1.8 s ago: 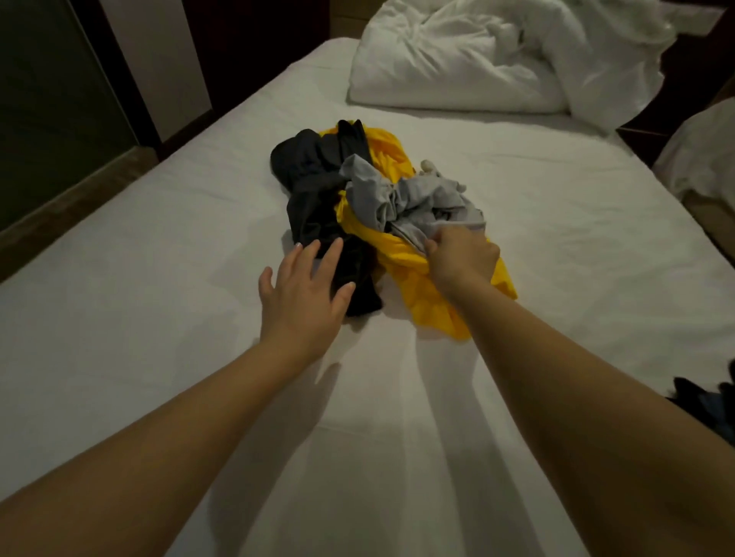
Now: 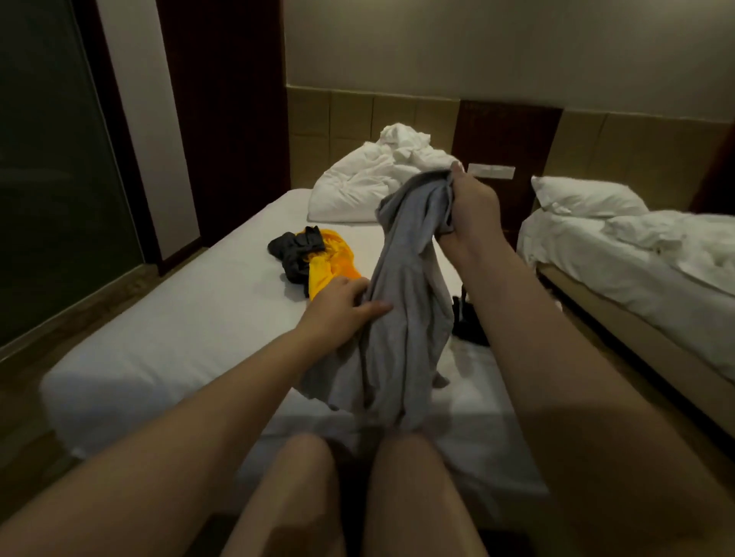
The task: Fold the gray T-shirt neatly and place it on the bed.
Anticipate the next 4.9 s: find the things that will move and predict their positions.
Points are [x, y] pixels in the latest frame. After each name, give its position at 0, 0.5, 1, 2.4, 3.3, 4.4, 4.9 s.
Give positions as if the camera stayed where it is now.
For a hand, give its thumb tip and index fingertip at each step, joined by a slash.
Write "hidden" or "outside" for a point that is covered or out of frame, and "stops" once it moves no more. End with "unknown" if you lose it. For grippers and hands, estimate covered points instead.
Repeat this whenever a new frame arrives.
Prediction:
gray T-shirt: [400, 304] [434, 365] [442, 383] [395, 332] [397, 354] [422, 250] [439, 209]
left hand: [392, 301]/[377, 295] [341, 320]/[339, 315] [427, 303]/[414, 274] [358, 204]/[343, 197] [433, 223]/[420, 230] [482, 37]/[482, 48] [411, 37]/[407, 37]
right hand: [443, 165]/[424, 172] [578, 227]/[549, 232] [526, 226]/[519, 234] [470, 237]/[473, 253] [442, 203]/[440, 210] [493, 4]/outside outside

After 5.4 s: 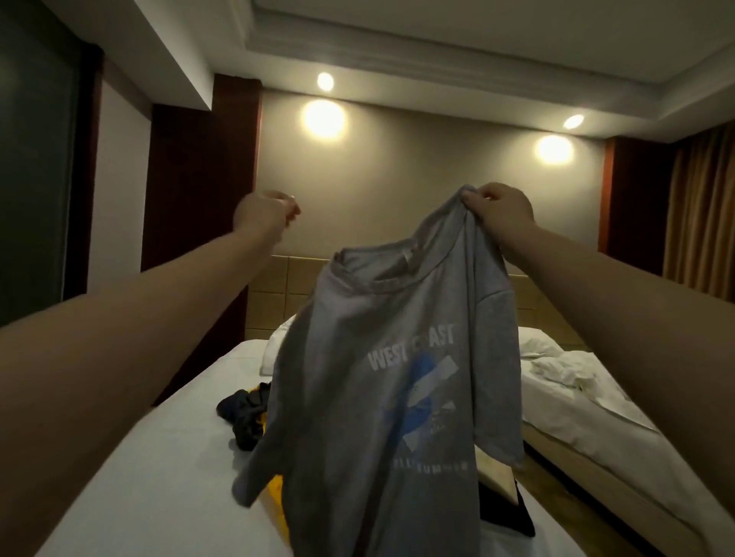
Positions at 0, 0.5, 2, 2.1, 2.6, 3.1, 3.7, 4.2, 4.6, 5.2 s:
gray T-shirt: [388, 396] [451, 394] [453, 436] [448, 438] [392, 413] [349, 382] [339, 396] [361, 418] [364, 502] outside
left hand: [292, 199]/[302, 205] [417, 290]/[423, 297] [404, 381]/[418, 367] [396, 364]/[409, 364] [337, 248]/[338, 239] [304, 208]/[297, 225] [310, 239]/[307, 253] [312, 260]/[311, 276] [365, 338]/[376, 355] [366, 371]/[379, 378]
right hand: [463, 188]/[463, 204] [437, 188]/[431, 196] [473, 236]/[470, 244] [476, 238]/[474, 245] [479, 234]/[482, 249] [462, 242]/[464, 256] [451, 282]/[448, 287] [444, 263]/[444, 276] [386, 353]/[376, 362] [367, 376]/[355, 387]

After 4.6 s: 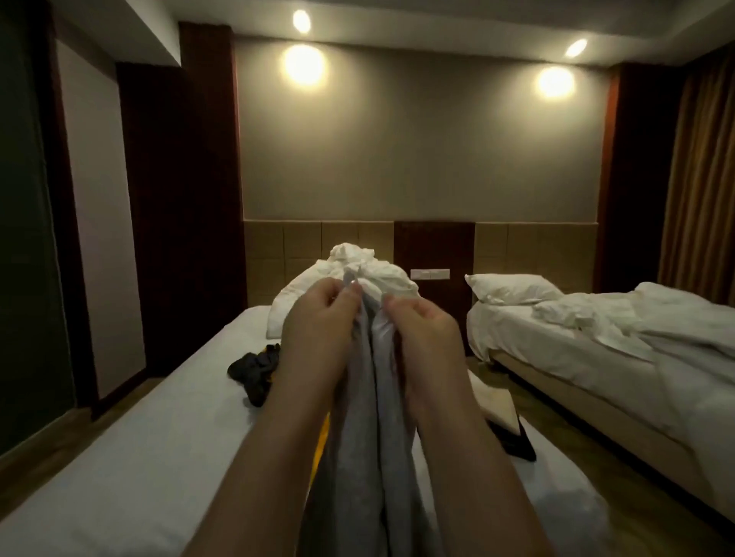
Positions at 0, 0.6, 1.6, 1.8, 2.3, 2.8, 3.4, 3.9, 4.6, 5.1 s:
gray T-shirt: [367, 436] [366, 493] [439, 447] [454, 399] [447, 328] [412, 338] [371, 355] [385, 361] [426, 362] [476, 364]
left hand: [358, 280]/[371, 297] [361, 312]/[375, 319] [456, 316]/[448, 285] [471, 281]/[443, 259] [407, 173]/[407, 182] [375, 229]/[376, 233] [341, 260]/[343, 259] [352, 293]/[347, 290] [354, 233]/[354, 240] [420, 328]/[424, 333]
right hand: [381, 294]/[371, 304] [362, 317]/[351, 328] [449, 275]/[460, 271] [453, 205]/[463, 203] [446, 132]/[456, 128] [392, 151]/[400, 147] [360, 172]/[363, 170] [375, 182]/[377, 182] [469, 186]/[476, 181] [480, 184]/[488, 176]

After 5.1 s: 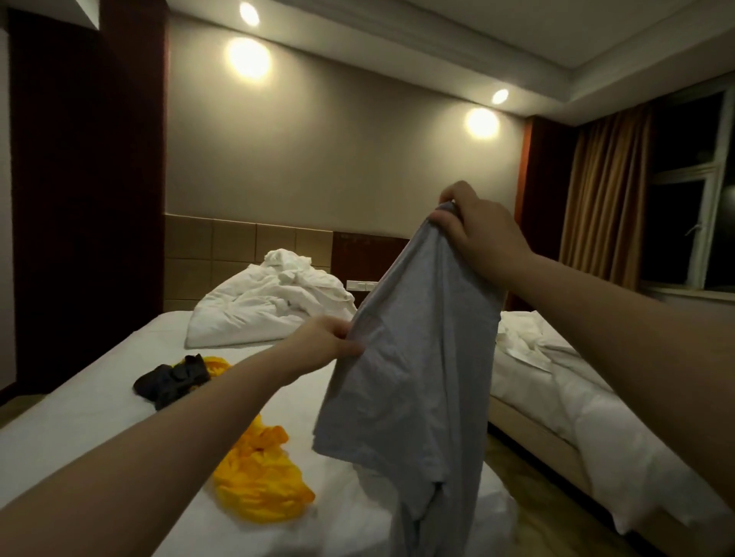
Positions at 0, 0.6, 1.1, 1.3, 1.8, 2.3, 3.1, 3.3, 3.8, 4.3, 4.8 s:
gray T-shirt: [419, 379] [394, 367] [381, 356] [389, 368] [327, 390] [292, 220] [301, 468] [283, 486] outside outside outside
left hand: [366, 343]/[369, 348] [289, 256]/[299, 258] [268, 213]/[274, 214] [256, 239]/[263, 233] [228, 314]/[228, 317] [229, 157]/[228, 156] [168, 478]/[168, 485] [157, 511]/[154, 520] outside outside outside
right hand: [431, 207]/[437, 200] [464, 176]/[472, 174] [452, 124]/[454, 132] [434, 146]/[432, 155] [347, 280]/[352, 279] [335, 138]/[340, 139] [343, 433]/[356, 432] [341, 481]/[346, 468] outside outside outside

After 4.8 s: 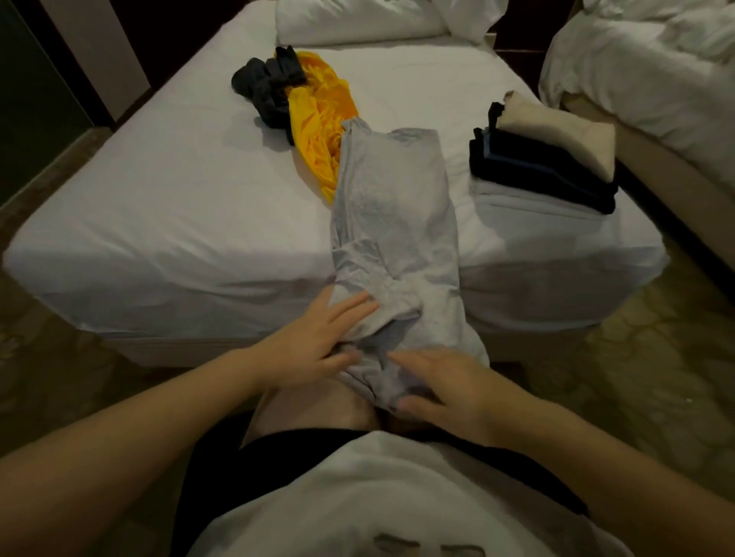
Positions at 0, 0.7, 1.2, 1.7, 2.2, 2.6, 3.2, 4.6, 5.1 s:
gray T-shirt: [396, 258] [398, 270] [393, 292] [416, 232] [406, 176] [392, 214] [392, 191] [397, 214] [405, 246]
left hand: [365, 353]/[376, 300] [346, 385]/[365, 340] [335, 398]/[322, 396] [341, 247]/[362, 253] [367, 108]/[388, 124] [364, 161]/[362, 156] [356, 216]/[325, 198] [332, 262]/[334, 258] [325, 292]/[326, 287]
right hand: [388, 397]/[379, 344] [430, 395]/[413, 371] [442, 408]/[458, 416] [470, 218]/[476, 236] [444, 101]/[452, 113] [410, 145]/[411, 153] [434, 213]/[453, 202] [467, 249]/[473, 261] [500, 271]/[493, 279]

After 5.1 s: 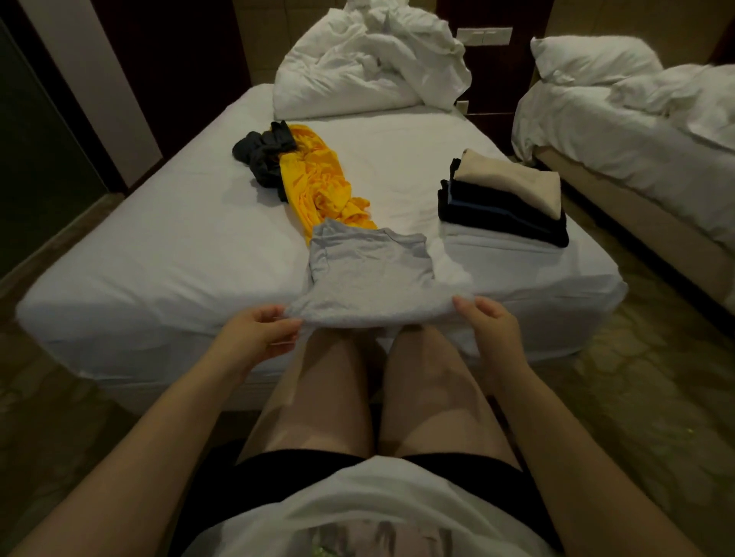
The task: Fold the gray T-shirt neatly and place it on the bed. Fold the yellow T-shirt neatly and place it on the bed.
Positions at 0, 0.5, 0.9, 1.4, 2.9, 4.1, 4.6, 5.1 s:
gray T-shirt: [370, 279] [378, 245] [373, 259] [381, 245] [362, 232] [510, 173] [491, 173] [500, 184]
left hand: [300, 323]/[300, 317] [318, 198]/[320, 210] [326, 214]/[328, 226] [375, 225]/[363, 204] [322, 234]/[317, 223] [484, 151]/[474, 146] [468, 154]/[444, 127] [478, 171]/[467, 161]
right hand: [455, 298]/[450, 305] [444, 219]/[441, 218] [417, 239]/[425, 228] [398, 231]/[416, 206] [418, 228]/[420, 218] [552, 161]/[571, 149] [523, 145]/[545, 122] [483, 166]/[485, 164]

